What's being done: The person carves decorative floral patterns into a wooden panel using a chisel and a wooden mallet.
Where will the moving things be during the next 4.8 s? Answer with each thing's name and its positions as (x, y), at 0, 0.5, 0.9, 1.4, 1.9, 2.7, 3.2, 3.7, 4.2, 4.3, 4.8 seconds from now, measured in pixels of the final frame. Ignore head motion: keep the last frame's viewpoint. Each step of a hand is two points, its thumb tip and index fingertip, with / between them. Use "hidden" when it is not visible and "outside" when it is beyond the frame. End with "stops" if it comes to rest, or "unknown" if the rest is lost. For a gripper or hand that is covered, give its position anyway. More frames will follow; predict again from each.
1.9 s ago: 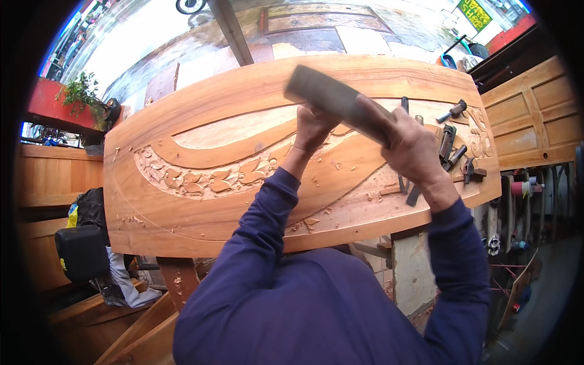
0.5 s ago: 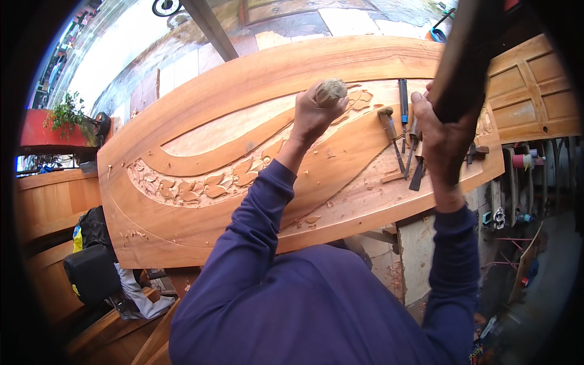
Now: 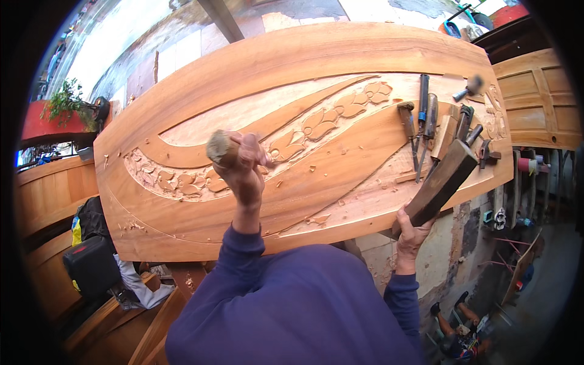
dark wooden block mallet: (440, 185) (441, 196) (475, 188) (473, 182) (471, 176) (471, 175) (471, 173) (470, 173) (486, 154) (517, 138) (355, 87)
wide chisel with thick olive-brown wooden handle: (230, 151) (355, 133) (400, 143) stops
narrow gouge with brown wooden handle: (410, 133) (410, 133) (410, 133) (423, 130) (316, 108) (310, 85) (322, 75) (314, 80) (309, 82) (309, 83) (319, 86)
left hand: (253, 137)/(249, 136) (367, 118)/(352, 94) (411, 119)/(400, 96) (428, 119)/(416, 96) (340, 94)/(308, 79) (334, 68)/(318, 71) (339, 76)/(330, 64) (336, 68)/(330, 71) (330, 71)/(328, 78) (327, 71)/(326, 80) (341, 86)/(340, 86)
right hand: (405, 209)/(428, 193) (406, 210)/(423, 200) (447, 195)/(456, 191) (446, 192)/(455, 185) (445, 191)/(454, 181) (445, 191)/(460, 177) (445, 190)/(458, 177) (444, 189)/(459, 175) (458, 177)/(473, 160) (483, 156)/(494, 136) (407, 112)/(383, 81)

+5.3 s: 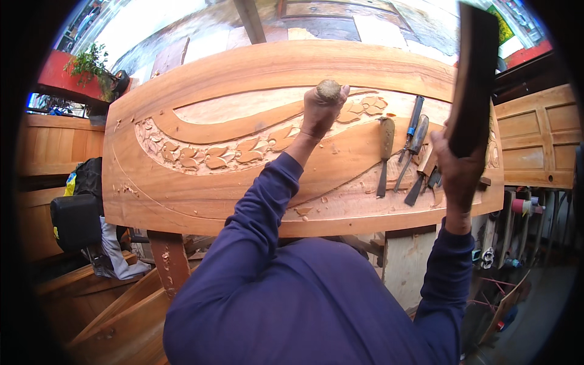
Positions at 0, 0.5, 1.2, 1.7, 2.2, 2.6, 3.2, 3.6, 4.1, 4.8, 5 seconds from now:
dark wooden block mallet: (473, 80) (516, 98) (360, 104) (356, 206) (349, 201) (394, 203) (445, 205) (443, 205) (443, 206) (444, 204) (461, 196)
wide chisel with thick olive-brown wooden handle: (385, 155) (385, 155) (385, 155) (385, 155) (385, 155) (385, 155) (385, 155) (385, 155) (385, 155) (419, 144) (437, 127)
narrow gouge with brown wooden handle: (328, 93) (331, 91) (342, 115) (290, 207) (255, 202) (257, 200) (357, 155) (390, 152) (392, 153) hidden hidden
left hand: (346, 89)/(340, 101) (352, 92)/(344, 102) (360, 110)/(352, 115) (305, 210)/(306, 188) (270, 206)/(270, 162) (270, 203)/(269, 162) (366, 160)/(352, 120) (400, 152)/(387, 115) (400, 150)/(388, 123) (429, 142)/(418, 123) (446, 140)/(435, 114)
right hand: (438, 133)/(465, 107) (461, 91)/(484, 74) (396, 145)/(397, 104) (352, 240)/(376, 212) (350, 231)/(373, 201) (376, 222)/(400, 208) (430, 213)/(430, 205) (428, 215)/(428, 206) (427, 216)/(430, 205) (431, 217)/(430, 206) (456, 210)/(447, 199)

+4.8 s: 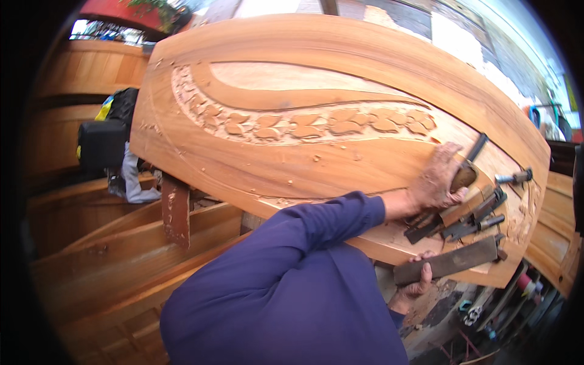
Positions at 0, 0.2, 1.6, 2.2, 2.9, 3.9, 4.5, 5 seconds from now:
dark wooden block mallet: (447, 261) (466, 264) (512, 184) (486, 125) (491, 107) (461, 83) (498, 79) (457, 59)
wide chisel with thick olive-brown wooden handle: (454, 185) (478, 182) (418, 118) (417, 113) (415, 111) (409, 108) (403, 101) (396, 92)
left hand: (463, 190)/(461, 164) (478, 205)/(481, 170) (454, 123)/(439, 92) (450, 117)/(435, 89) (447, 114)/(430, 85) (438, 108)/(421, 77) (430, 102)/(412, 70) (419, 86)/(394, 57)
right hand: (427, 267)/(434, 254) (453, 276)/(453, 257) (481, 201)/(499, 187) (469, 155)/(484, 133) (468, 137)/(483, 114) (458, 127)/(475, 93) (468, 116)/(486, 90) (459, 103)/(470, 65)

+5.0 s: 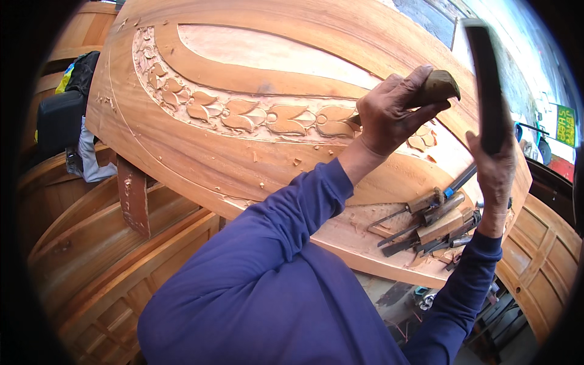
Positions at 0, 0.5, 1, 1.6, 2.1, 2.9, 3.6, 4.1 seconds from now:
dark wooden block mallet: (488, 89) (438, 64) (474, 232) (476, 238) (473, 192) (483, 186) (473, 185) (470, 194)
wide chisel with thick olive-brown wooden handle: (409, 100) (341, 47) (413, 179) (417, 150) (417, 142) (417, 137) (419, 137) (412, 132)
left hand: (442, 107)/(426, 65) (357, 47)/(339, 18) (438, 216)/(446, 180) (447, 182)/(446, 152) (449, 173)/(448, 141) (454, 168)/(452, 132) (451, 167)/(447, 132) (448, 162)/(444, 128)
right hand: (474, 134)/(500, 101) (456, 121)/(476, 72) (444, 240)/(464, 232) (447, 245)/(464, 239) (443, 209)/(475, 197) (452, 197)/(482, 188) (443, 197)/(483, 187) (435, 211)/(477, 201)

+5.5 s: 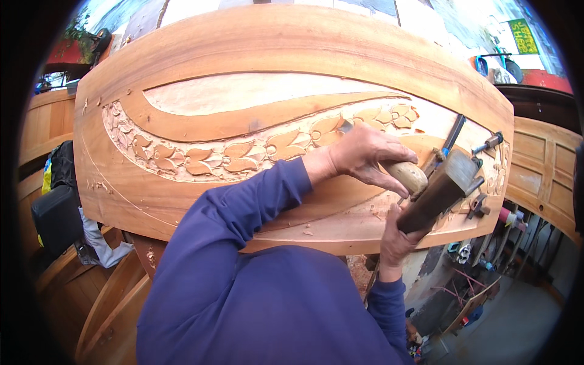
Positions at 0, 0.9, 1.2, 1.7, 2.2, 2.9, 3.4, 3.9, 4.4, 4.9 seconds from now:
dark wooden block mallet: (440, 192) (478, 189) (468, 214) (448, 219) (484, 183) (421, 59) (486, 126) (489, 200) (437, 236) (451, 241)
wide chisel with thick olive-brown wooden handle: (388, 160) (394, 144) (392, 159) (355, 200) (398, 112) (366, 79) (406, 130) (387, 163) (304, 209) (296, 196)
left hand: (398, 196)/(413, 158) (420, 173)/(418, 137) (404, 192)/(412, 154) (372, 230)/(389, 187) (432, 121)/(418, 87) (390, 77)/(365, 55) (439, 147)/(427, 111) (405, 192)/(402, 162) (324, 227)/(329, 200) (302, 209)/(322, 161)
right hand: (395, 211)/(431, 206) (436, 193)/(467, 189) (421, 206)/(445, 197) (403, 225)/(438, 221) (450, 195)/(479, 187) (444, 103)/(448, 56) (461, 151)/(489, 132) (453, 204)/(486, 196) (410, 237)/(435, 234) (434, 232)/(451, 237)

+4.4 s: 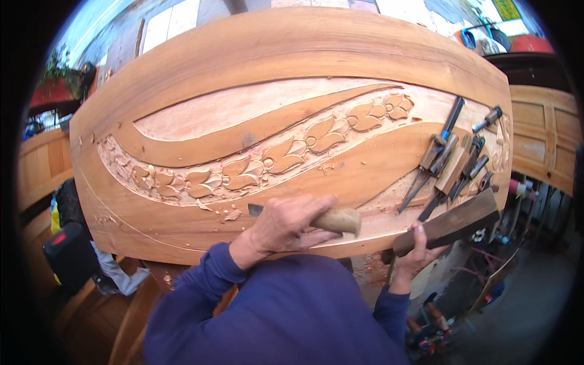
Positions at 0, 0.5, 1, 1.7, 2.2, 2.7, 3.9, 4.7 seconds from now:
dark wooden block mallet: (449, 224) (463, 226) (461, 219) (450, 250) (430, 275) (471, 263) (418, 153) (405, 268)
wide chisel with thick olive-brown wooden handle: (310, 217) (301, 203) (308, 205) (362, 125) (356, 114) (379, 115) (378, 131) (217, 191)
left hand: (333, 231)/(334, 204) (310, 214)/(323, 164) (325, 215)/(321, 187) (397, 131)/(381, 112) (390, 110)/(379, 98) (408, 131)/(397, 126) (400, 154)/(390, 146) (274, 205)/(257, 180)
right hand: (422, 228)/(447, 221) (445, 219)/(464, 222) (435, 214)/(457, 219) (424, 240)/(445, 244) (400, 264)/(421, 269) (480, 224)/(517, 251) (462, 229)/(488, 227) (368, 274)/(393, 272)

